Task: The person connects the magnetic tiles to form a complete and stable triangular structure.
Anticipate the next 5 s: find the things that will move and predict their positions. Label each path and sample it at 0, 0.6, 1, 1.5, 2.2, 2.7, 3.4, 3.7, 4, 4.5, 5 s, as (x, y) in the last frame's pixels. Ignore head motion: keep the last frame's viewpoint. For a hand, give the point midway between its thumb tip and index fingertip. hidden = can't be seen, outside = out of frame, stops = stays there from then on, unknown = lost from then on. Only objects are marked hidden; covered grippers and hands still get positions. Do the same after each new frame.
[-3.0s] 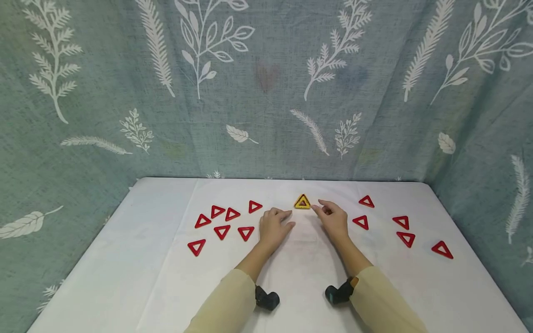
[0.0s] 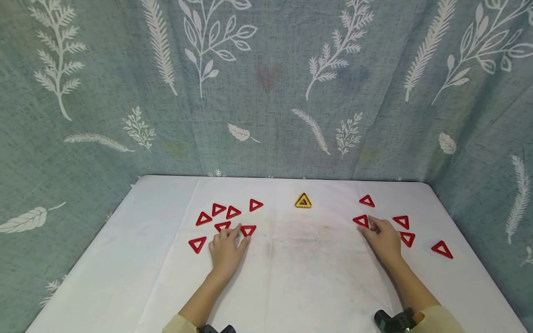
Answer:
red triangular magnetic tile: (248, 230) (252, 235) (255, 236) (259, 237) (268, 240) (275, 242) (284, 246) (289, 249) (293, 252) (299, 256) (304, 258)
red triangular magnetic tile: (362, 221) (360, 221) (358, 224) (353, 231) (346, 239) (341, 244) (333, 249) (330, 251) (328, 253) (319, 258) (314, 259)
left hand: (235, 230) (239, 233) (243, 235) (247, 236) (257, 239) (263, 241) (271, 245) (277, 247) (280, 250) (287, 254) (291, 256)
right hand: (354, 221) (353, 221) (350, 224) (346, 230) (339, 239) (334, 244) (326, 249) (323, 251) (320, 253) (312, 258) (306, 258)

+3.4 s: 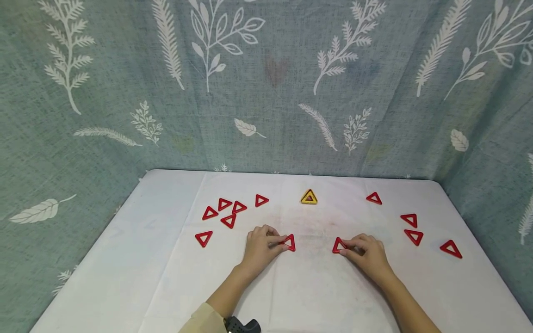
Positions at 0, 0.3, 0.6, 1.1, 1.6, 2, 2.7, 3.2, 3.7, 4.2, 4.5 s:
red triangular magnetic tile: (289, 242) (295, 245) (298, 248) (305, 252) (309, 255) stops
red triangular magnetic tile: (339, 246) (335, 248) (334, 250) (325, 255) stops
left hand: (277, 241) (283, 243) (286, 246) (292, 250) (296, 252) (296, 252) (280, 262) (260, 268) (234, 262) (209, 253) (203, 245)
right hand: (332, 246) (329, 248) (326, 250) (317, 254) (312, 255) stops

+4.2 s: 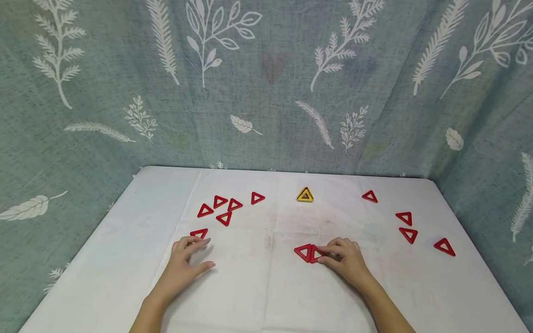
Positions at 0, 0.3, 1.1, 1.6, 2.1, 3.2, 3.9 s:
red triangular magnetic tile: (199, 235) (200, 236) (200, 235) (205, 241) (213, 244) (241, 253) (260, 256)
left hand: (204, 251) (198, 243) (192, 236) (195, 241) (204, 244) (232, 253) (251, 256)

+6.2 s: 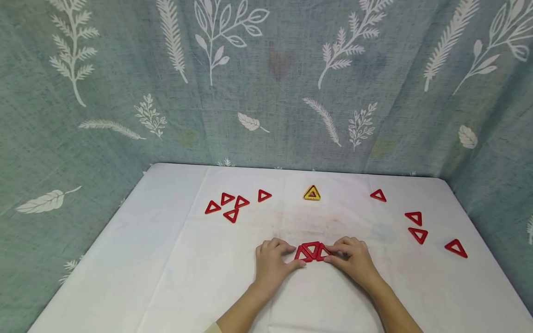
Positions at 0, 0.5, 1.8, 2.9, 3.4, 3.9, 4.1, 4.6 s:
red triangular magnetic tile: (264, 195) (264, 195) (266, 197) (279, 205) (294, 219) (306, 234) (308, 238) (307, 238)
left hand: (291, 255) (279, 234) (259, 196) (273, 205) (287, 219) (297, 233) stops

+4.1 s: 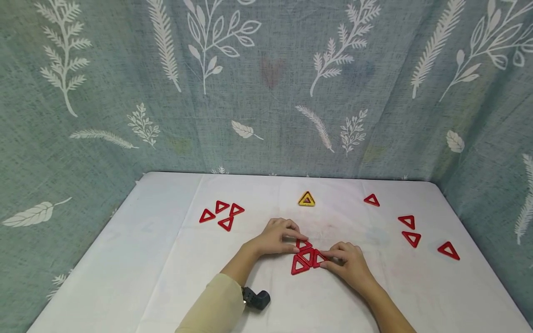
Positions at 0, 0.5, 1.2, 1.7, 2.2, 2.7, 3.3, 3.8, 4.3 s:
red triangular magnetic tile: (319, 259) (319, 259) (322, 257) (322, 256) (322, 257) (317, 258) (307, 254) (308, 255) (307, 260)
left hand: (293, 243) (291, 241) (291, 241) (289, 245) (289, 247) (288, 248) (288, 249) (288, 251) (291, 255)
right hand: (310, 258) (310, 257) (312, 256) (316, 257) (317, 258) (312, 258) (300, 254) stops

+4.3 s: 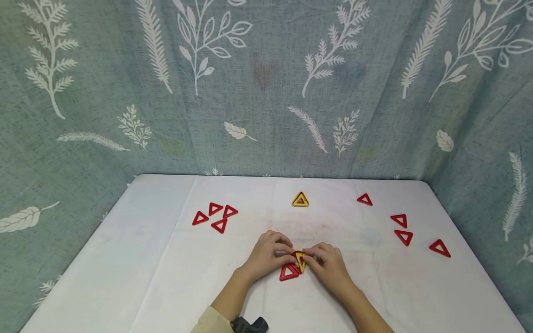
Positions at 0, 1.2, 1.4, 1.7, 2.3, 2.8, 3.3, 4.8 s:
red triangular magnetic tile: (288, 273) (291, 276) (291, 275) (287, 274) (285, 272) (284, 267) (282, 257) (292, 261)
left hand: (285, 256) (287, 259) (288, 259) (287, 258) (286, 257) (277, 266) (267, 257) (282, 260)
right hand: (293, 253) (292, 256) (293, 256) (293, 256) (292, 256) (291, 257) (292, 260) (292, 266)

